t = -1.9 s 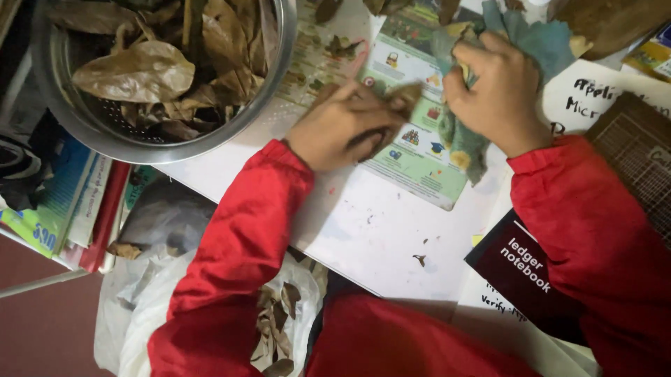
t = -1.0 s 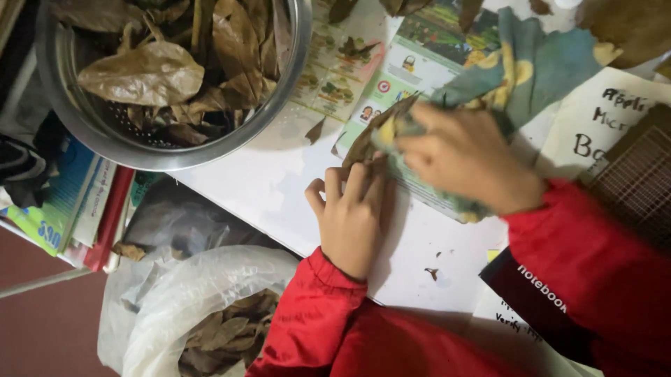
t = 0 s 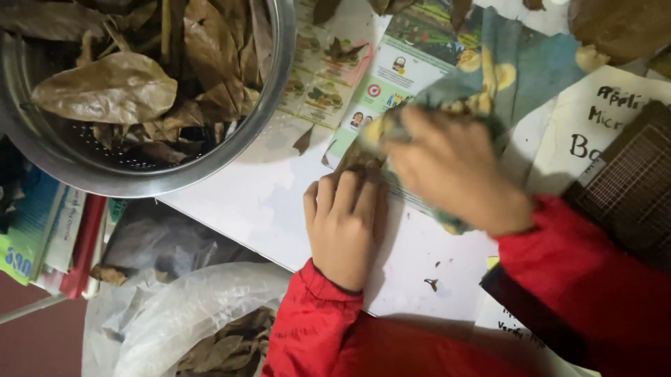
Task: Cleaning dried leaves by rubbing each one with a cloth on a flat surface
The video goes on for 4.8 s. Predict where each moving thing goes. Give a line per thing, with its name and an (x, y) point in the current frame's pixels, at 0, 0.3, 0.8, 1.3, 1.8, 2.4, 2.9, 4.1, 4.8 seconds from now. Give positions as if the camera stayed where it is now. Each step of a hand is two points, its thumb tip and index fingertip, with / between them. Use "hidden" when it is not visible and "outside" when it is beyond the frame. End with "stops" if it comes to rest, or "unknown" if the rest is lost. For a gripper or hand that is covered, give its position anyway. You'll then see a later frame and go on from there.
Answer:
blue-green cloth with yellow spots: (482, 94) (491, 86) (523, 67) (522, 72) (503, 97) (490, 96) (498, 90) (488, 82) (483, 96)
long curled brown leaf: (362, 155) (363, 153) (391, 138) (396, 139) (387, 136) (387, 139) (384, 144) (387, 151) (384, 152)
left hand: (379, 181)/(372, 170) (380, 182)/(374, 176) (380, 173)/(372, 147) (368, 179)/(385, 169) (382, 175)/(375, 147) (398, 183)/(377, 146) (393, 183)/(373, 151) (405, 172)/(376, 143) (407, 169)/(377, 136)
right hand: (399, 146)/(395, 137) (399, 131)/(409, 125) (453, 92)/(440, 85) (456, 93)/(449, 97) (411, 159)/(405, 167) (411, 149)/(401, 155) (407, 136)/(411, 142) (442, 132)/(432, 138) (435, 158)/(429, 176)

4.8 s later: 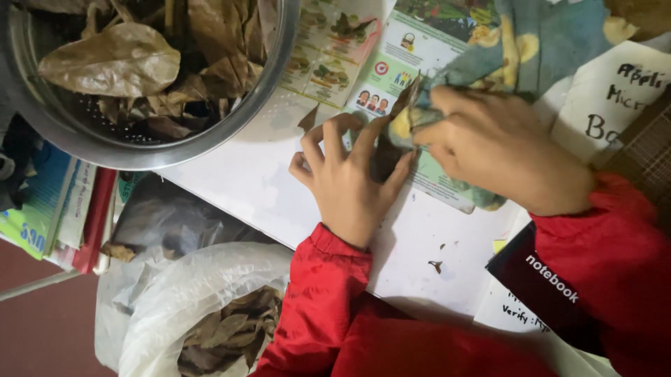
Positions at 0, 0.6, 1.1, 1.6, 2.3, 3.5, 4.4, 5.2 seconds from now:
blue-green cloth with yellow spots: (498, 73) (531, 67) (535, 95) (518, 78) (490, 62) (489, 83) (493, 83) (544, 52)
long curled brown leaf: (392, 131) (399, 118) (404, 122) (398, 128) (398, 129) (397, 137) (409, 148) (391, 113)
left hand: (416, 149)/(385, 115) (386, 135)/(398, 120) (421, 147)/(408, 105) (407, 174)/(385, 62) (410, 178)/(372, 59) (409, 177)/(374, 79) (412, 184)/(379, 78) (390, 170)/(389, 139)
right hand: (446, 139)/(439, 158) (487, 123)/(471, 133) (485, 185)/(506, 196) (470, 135)/(438, 141) (449, 110)/(409, 112) (423, 126)/(408, 129) (437, 142)/(429, 144) (453, 90)/(443, 81)

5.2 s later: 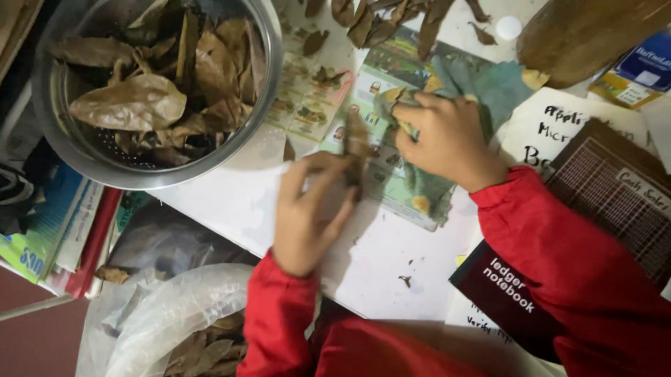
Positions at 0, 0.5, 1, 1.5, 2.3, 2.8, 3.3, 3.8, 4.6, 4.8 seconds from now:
blue-green cloth with yellow spots: (472, 99) (472, 97) (471, 92) (477, 94) (472, 100) (438, 129) (444, 130) (452, 129) (453, 128) (451, 133)
long curled brown leaf: (355, 147) (112, 123) (161, 103) stops
oval brown leaf: hidden hidden hidden hidden (337, 6) (382, 185) (375, 173) (377, 174) (379, 173) (384, 164)
bunch of dried brown leaves: (383, 19) (383, 19) (382, 8) (385, 38) (374, 65) stops
left hand: (352, 191)/(348, 165) (228, 64)/(212, 61) outside (351, 38)/(349, 28) (342, 27)/(346, 22) (357, 193)/(360, 181) (372, 221)/(368, 204) (369, 219)/(362, 202) stops
right hand: (406, 129)/(398, 122) (403, 122)/(403, 131) (403, 122)/(407, 128) (405, 118)/(413, 127) (402, 123)/(407, 126) (417, 109)/(437, 123) (412, 192)/(403, 202) (414, 183)/(412, 190) (415, 197)/(414, 192) (414, 206)/(407, 198)

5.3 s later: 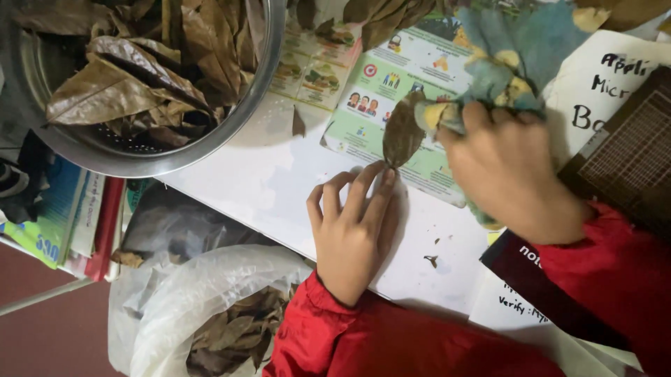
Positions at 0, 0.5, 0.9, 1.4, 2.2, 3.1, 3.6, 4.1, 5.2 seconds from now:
blue-green cloth with yellow spots: (503, 79) (496, 90) (494, 79) (493, 75) (507, 70) (488, 87) (490, 86) (493, 77) (473, 90)
oval brown leaf: (404, 131) (394, 121) (393, 123) (396, 120) (401, 140) (380, 132) (377, 137) (380, 139) (370, 152)
left hand: (392, 191)/(389, 173) (392, 192)/(389, 178) (391, 193)/(388, 180) (392, 192)/(392, 185) (372, 168)/(358, 183) (368, 174)/(356, 171) (377, 195)/(371, 168) (362, 180)/(364, 161) (345, 177)/(352, 168)
right hand: (458, 148)/(460, 142) (434, 160)/(424, 150) (426, 149)/(419, 144) (415, 149)/(412, 154) (436, 106)/(437, 105) (418, 161)/(418, 165) (419, 144)/(408, 141) (431, 129)/(434, 134) (411, 156)/(412, 166)

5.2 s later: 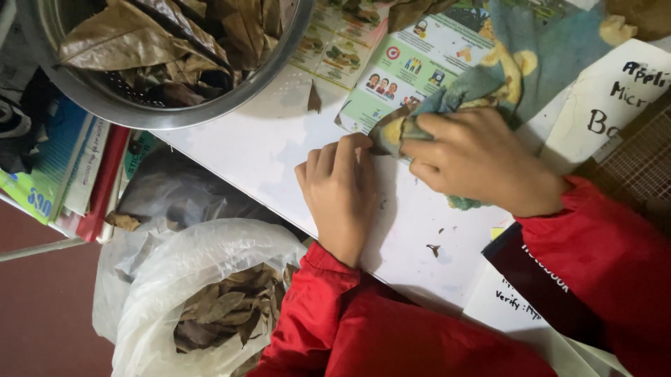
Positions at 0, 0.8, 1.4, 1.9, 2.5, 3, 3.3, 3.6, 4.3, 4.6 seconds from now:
blue-green cloth with yellow spots: (498, 79) (500, 80) (495, 86) (497, 84) (496, 93) (504, 82) (508, 81) (517, 73) stops
oval brown leaf: (388, 131) (397, 140) (391, 140) (400, 124) (399, 114) (402, 111) (393, 129) (388, 130) outside (261, 11)
left hand: (359, 154)/(368, 145) (353, 161)/(361, 153) (358, 153)/(359, 151) (359, 158)/(361, 153) (358, 156)/(361, 157) (361, 153)/(360, 159) (361, 155)/(362, 165) (337, 162)/(343, 171) outside outside
right hand: (427, 140)/(427, 151) (431, 120)/(421, 112) (434, 143)/(447, 158) (428, 143)/(441, 161) (410, 158)/(414, 167) (417, 142)/(419, 150) (428, 129)/(422, 122) (448, 113)/(437, 104) (454, 108)/(443, 102) (451, 112)/(453, 113)

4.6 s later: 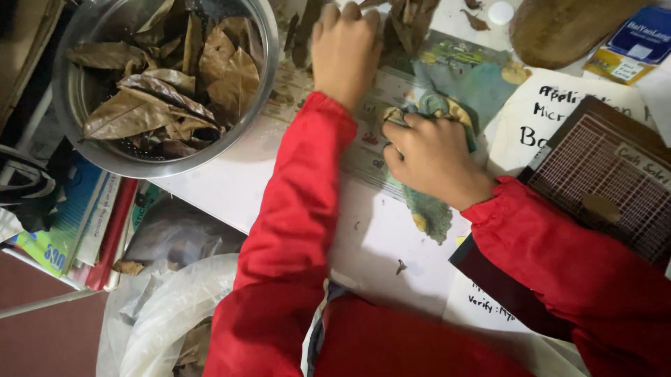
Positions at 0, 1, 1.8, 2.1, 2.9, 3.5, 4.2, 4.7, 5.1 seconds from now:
blue-green cloth with yellow spots: (446, 108) (442, 113) (435, 117) (435, 108) (438, 106) (433, 111) (430, 119) (435, 123) (444, 111)
small olive-brown leaf: hidden (352, 126) (346, 128) (347, 132) (351, 134) (346, 140) (351, 134) stops
left hand: (375, 37)/(367, 22) (339, 134)/(333, 126) (337, 159)/(332, 141) (352, 184)/(340, 152) (357, 189)/(343, 155) (349, 188)/(330, 159) (342, 185)/(331, 163) (340, 181)/(334, 165) (337, 160)/(334, 169)
right hand: (398, 144)/(400, 144) (398, 143)/(393, 139) (380, 153)/(381, 152) (393, 140)/(393, 152) (381, 139)/(384, 138) (379, 142)/(389, 145) (380, 169)/(379, 167) (379, 166)/(375, 162) (383, 138)/(383, 133)

